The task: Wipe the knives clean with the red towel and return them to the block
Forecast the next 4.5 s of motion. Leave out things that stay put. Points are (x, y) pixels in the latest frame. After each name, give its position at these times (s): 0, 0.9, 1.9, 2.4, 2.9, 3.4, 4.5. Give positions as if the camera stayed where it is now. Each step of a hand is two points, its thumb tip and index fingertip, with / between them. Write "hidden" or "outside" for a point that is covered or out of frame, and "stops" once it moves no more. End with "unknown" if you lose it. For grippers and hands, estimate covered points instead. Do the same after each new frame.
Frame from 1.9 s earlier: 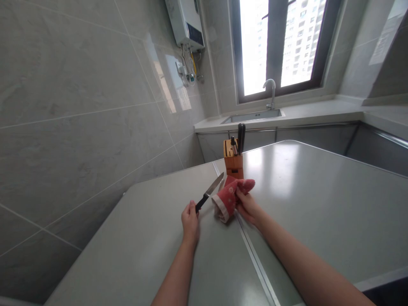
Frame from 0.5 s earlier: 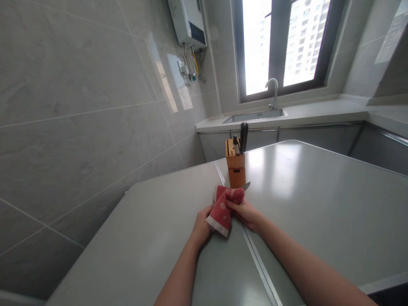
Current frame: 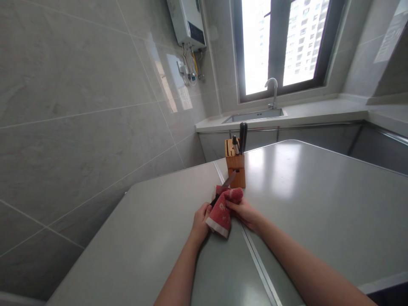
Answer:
small black-handled knife: (225, 186) (243, 184) (241, 185) (241, 184) stops
left hand: (211, 206)/(212, 214) (219, 213)/(219, 216) (215, 211)/(215, 216) stops

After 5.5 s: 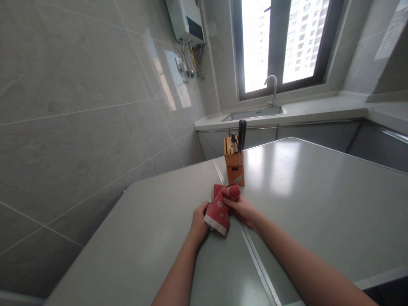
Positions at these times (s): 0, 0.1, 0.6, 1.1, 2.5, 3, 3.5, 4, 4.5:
small black-handled knife: (236, 181) (236, 181) (221, 186) (236, 181) stops

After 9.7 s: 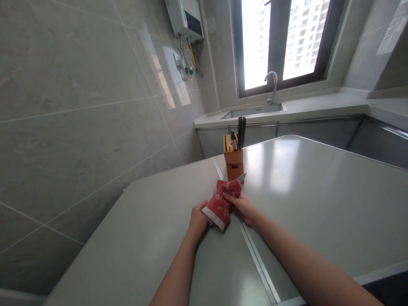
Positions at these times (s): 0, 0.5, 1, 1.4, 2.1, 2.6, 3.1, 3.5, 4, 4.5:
small black-handled knife: (240, 178) (241, 178) (242, 178) (203, 209) (200, 208) (213, 199) (222, 182) (223, 183) (246, 179) (230, 192)
red patterned towel: (221, 203) (221, 202) (222, 201) (223, 201) (226, 197) (233, 192) (222, 202) (220, 210) (224, 205) (225, 204)
left hand: (210, 208)/(214, 209) (211, 208)/(214, 209) (211, 208)/(215, 207) (211, 208)/(214, 208) (207, 201)/(208, 210) (204, 201)/(205, 210) (205, 201)/(207, 207) (210, 202)/(214, 206) (213, 205)/(216, 202) (211, 204)/(215, 202)
right hand: (225, 194)/(223, 189) (226, 193)/(224, 189) (226, 192)/(224, 188) (227, 191)/(225, 189) (231, 187)/(230, 185) (238, 181)/(238, 181) (229, 189)/(226, 188) (222, 200)/(220, 194) (228, 196)/(226, 193) (228, 195)/(228, 192)

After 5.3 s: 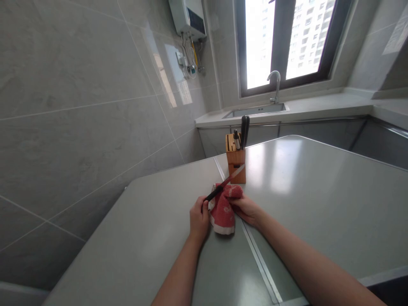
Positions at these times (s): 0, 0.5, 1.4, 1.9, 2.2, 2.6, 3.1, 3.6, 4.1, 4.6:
small black-handled knife: (223, 184) (230, 186) (248, 182) (247, 179) stops
left hand: (207, 201)/(210, 200) (211, 202)/(214, 202) (215, 204)/(220, 203) stops

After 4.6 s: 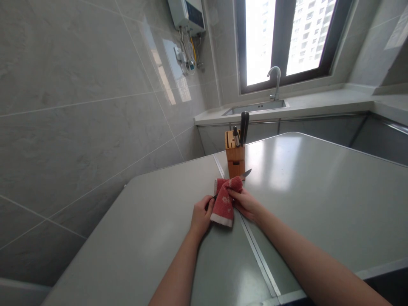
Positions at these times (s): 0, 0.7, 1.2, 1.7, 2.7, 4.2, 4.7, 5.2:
small black-handled knife: (245, 174) (241, 176) (238, 176) (227, 185) (217, 189) (198, 188) (195, 188) (192, 189)
red patterned towel: (224, 201) (223, 207) (223, 209) (223, 221) (225, 231) (225, 227) stops
left hand: (214, 200)/(218, 203) (218, 203)/(221, 207) (220, 206)/(222, 207) (212, 201)/(211, 197) (213, 200)/(215, 199) (207, 195)/(210, 193) (205, 195)/(207, 194) (196, 192)/(199, 191)
right hand: (227, 190)/(226, 187) (224, 198)/(222, 193) (222, 200)/(219, 192) (221, 213)/(216, 206) (220, 221)/(217, 219) (220, 213)/(214, 209) stops

